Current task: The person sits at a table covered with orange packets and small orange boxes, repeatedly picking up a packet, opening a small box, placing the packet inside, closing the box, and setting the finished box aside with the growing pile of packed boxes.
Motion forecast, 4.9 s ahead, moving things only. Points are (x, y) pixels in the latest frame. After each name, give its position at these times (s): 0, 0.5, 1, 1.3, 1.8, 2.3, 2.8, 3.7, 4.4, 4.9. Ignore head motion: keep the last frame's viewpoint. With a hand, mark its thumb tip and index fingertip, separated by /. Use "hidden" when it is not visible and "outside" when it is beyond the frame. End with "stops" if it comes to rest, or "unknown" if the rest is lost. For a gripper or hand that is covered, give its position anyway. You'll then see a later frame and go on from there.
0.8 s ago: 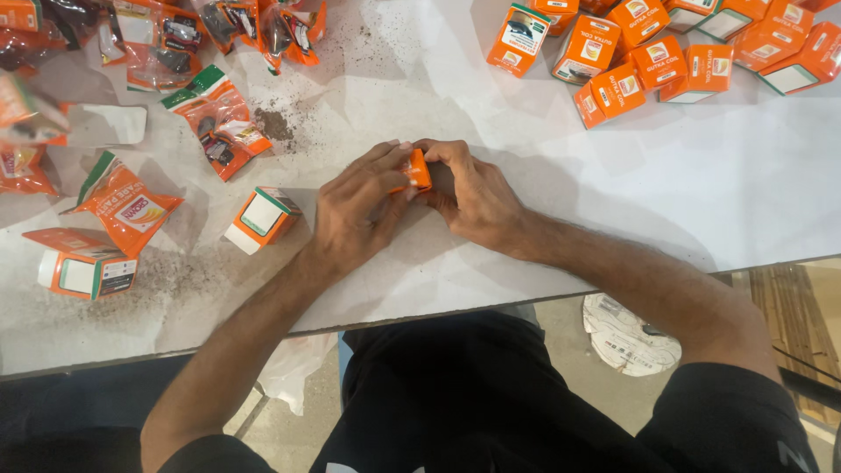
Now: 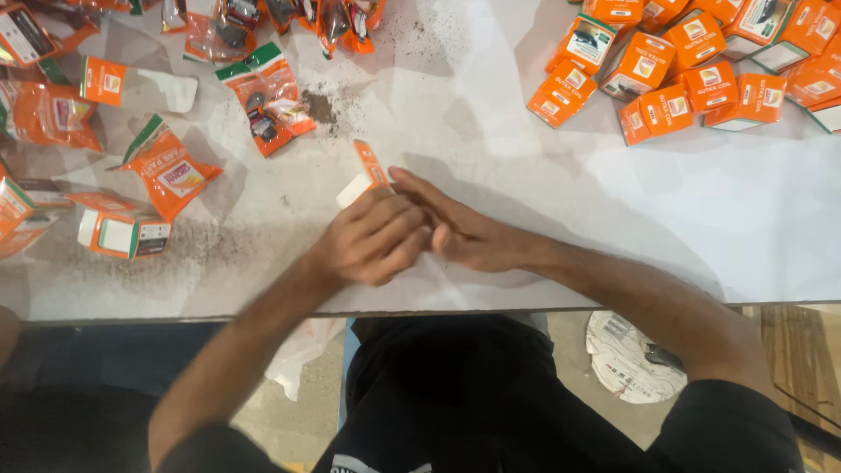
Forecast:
small orange box: (372, 180) (464, 174) (442, 175) (440, 173) (444, 177) (437, 172) (434, 174) (434, 184) (446, 168) (540, 8)
orange packet with green top: (267, 99) (275, 93) (404, 221) (432, 185) (453, 184) (436, 172) (435, 172) hidden hidden hidden
small orange box: (116, 83) (116, 83) (116, 83) (116, 83) (116, 83) (116, 83) (116, 83) (116, 83) (116, 83) (303, 85)
left hand: (420, 238)/(411, 227) (296, 138)/(279, 80) (406, 221)/(400, 196) (450, 202)/(422, 184) (449, 190)/(437, 157) (441, 175)/(417, 148) (439, 172)/(414, 158) (432, 219)/(438, 175) (372, 205)/(385, 177) (281, 140)/(287, 116)
right hand: (444, 243)/(402, 177) (452, 215)/(446, 163) (436, 212)/(450, 158) (439, 205)/(452, 160) (437, 212)/(442, 155) (438, 215)/(454, 167) (438, 214)/(452, 160) (445, 205)/(459, 160) (454, 185)/(453, 130) (426, 203)/(435, 122)

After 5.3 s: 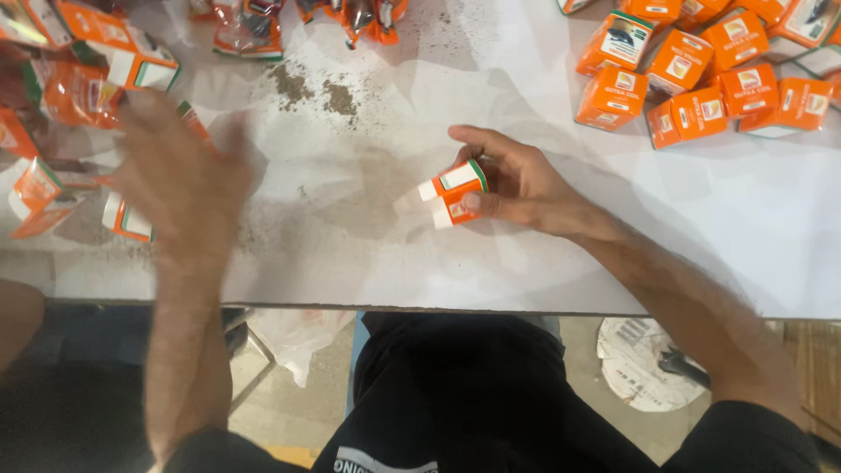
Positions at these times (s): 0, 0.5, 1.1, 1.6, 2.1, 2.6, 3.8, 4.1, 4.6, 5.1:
small orange box: (457, 193) (469, 173) (455, 182) (450, 177) (450, 179) (459, 179) (542, 102) stops
orange packet with green top: (195, 129) (293, 122) (455, 187) (454, 176) hidden hidden hidden hidden hidden hidden
small orange box: (125, 50) (125, 50) (125, 50) (125, 50) (125, 50) (125, 50) (486, 137) (457, 164) (461, 159) (453, 173)
orange packet with green top: (372, 20) (372, 20) (372, 20) (372, 20) (372, 20) (372, 20) (372, 20) (386, 70) (458, 185) (454, 174)
left hand: (266, 128)/(194, 106) (296, 144)/(283, 125) (458, 208)/(451, 175) (445, 161)/(426, 153) (435, 171)/(439, 163) (451, 204)/(453, 183) (424, 89)/(439, 40) (376, 103)/(397, 72) (447, 196)/(459, 182) (448, 183)/(447, 152)
right hand: (466, 206)/(447, 145) (476, 209)/(468, 147) (466, 216)/(468, 164) (462, 212)/(477, 149) (461, 211)/(459, 177) (466, 207)/(485, 173) (464, 187)/(490, 116) (462, 202)/(467, 143) (465, 209)/(469, 154) (458, 209)/(471, 151)

